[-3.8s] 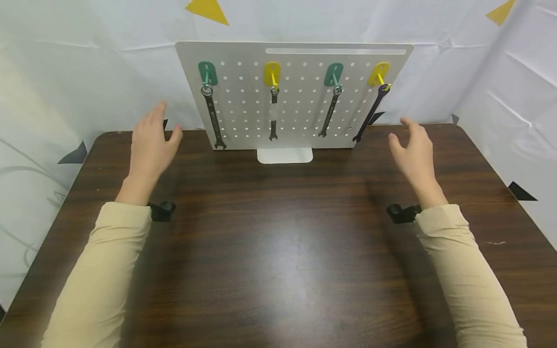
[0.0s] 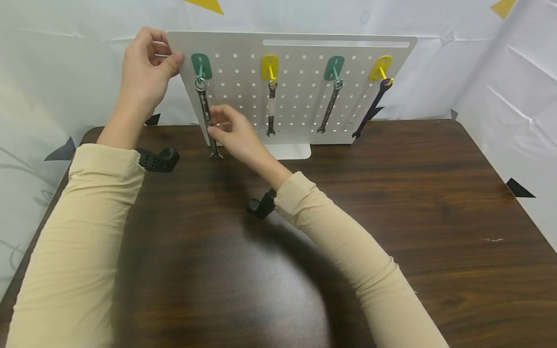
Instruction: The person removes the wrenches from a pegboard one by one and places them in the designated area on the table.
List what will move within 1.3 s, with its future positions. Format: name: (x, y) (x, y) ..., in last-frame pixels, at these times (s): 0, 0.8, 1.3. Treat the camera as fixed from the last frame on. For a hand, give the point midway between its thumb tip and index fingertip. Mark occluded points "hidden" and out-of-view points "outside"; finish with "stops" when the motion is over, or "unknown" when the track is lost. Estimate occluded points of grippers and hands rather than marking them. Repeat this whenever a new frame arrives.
large silver combination wrench: (207, 118) (206, 130) (202, 130)

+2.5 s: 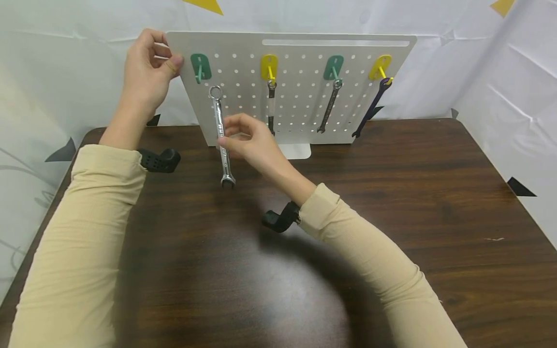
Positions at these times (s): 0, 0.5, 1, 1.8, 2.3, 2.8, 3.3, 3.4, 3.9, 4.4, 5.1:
large silver combination wrench: (221, 136) (244, 153) (272, 164) (316, 171) (337, 173) (351, 171) (362, 171) (363, 172) stops
right hand: (224, 135) (245, 149) (270, 161) (313, 165) (335, 166) (348, 165) (358, 164) (358, 164) (359, 166) stops

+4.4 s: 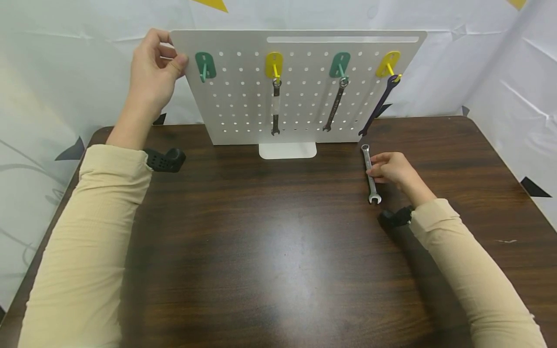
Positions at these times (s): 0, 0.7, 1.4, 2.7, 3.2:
right hand: (366, 166) (366, 168) (365, 158) (303, 133) (287, 116)

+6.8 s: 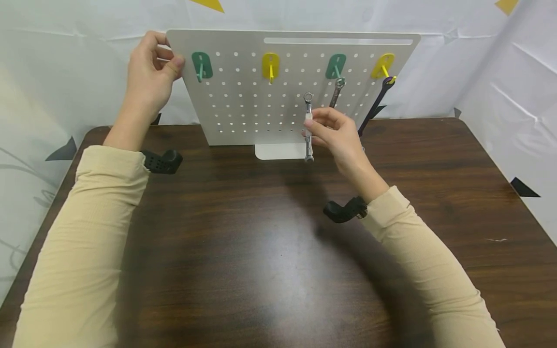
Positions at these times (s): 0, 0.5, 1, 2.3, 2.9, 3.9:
small silver wrench with white label: (309, 127) (331, 140) (353, 148) (377, 167) (376, 171) (374, 174)
right hand: (307, 122) (329, 134) (350, 141) (371, 162) (372, 166) (371, 170)

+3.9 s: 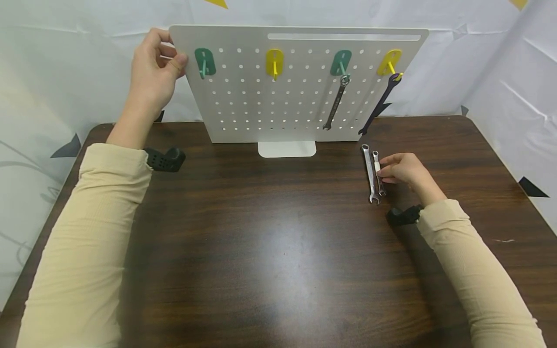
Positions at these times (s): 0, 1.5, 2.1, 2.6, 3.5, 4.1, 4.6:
small plain silver wrench: (336, 102) (336, 102) (336, 102) (336, 103) (339, 110) (342, 113) (345, 115)
right hand: (376, 169) (353, 130) (340, 110) (332, 111) (336, 117) (336, 119) (341, 117)

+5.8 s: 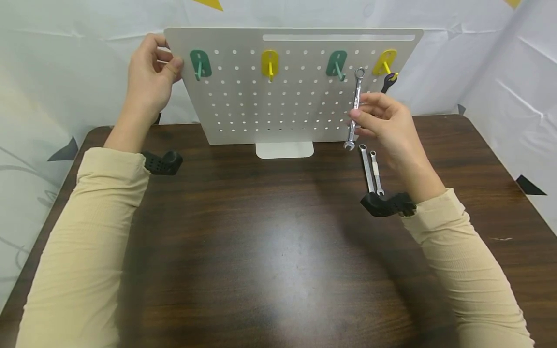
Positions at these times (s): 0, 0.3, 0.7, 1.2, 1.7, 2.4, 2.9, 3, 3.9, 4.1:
small plain silver wrench: (355, 109) (369, 118) (381, 135) (388, 150) (391, 161) (386, 170) stops
right hand: (351, 111) (365, 120) (376, 133) (382, 148) (384, 161) (383, 167) (383, 170) (383, 170) (387, 166) (388, 147)

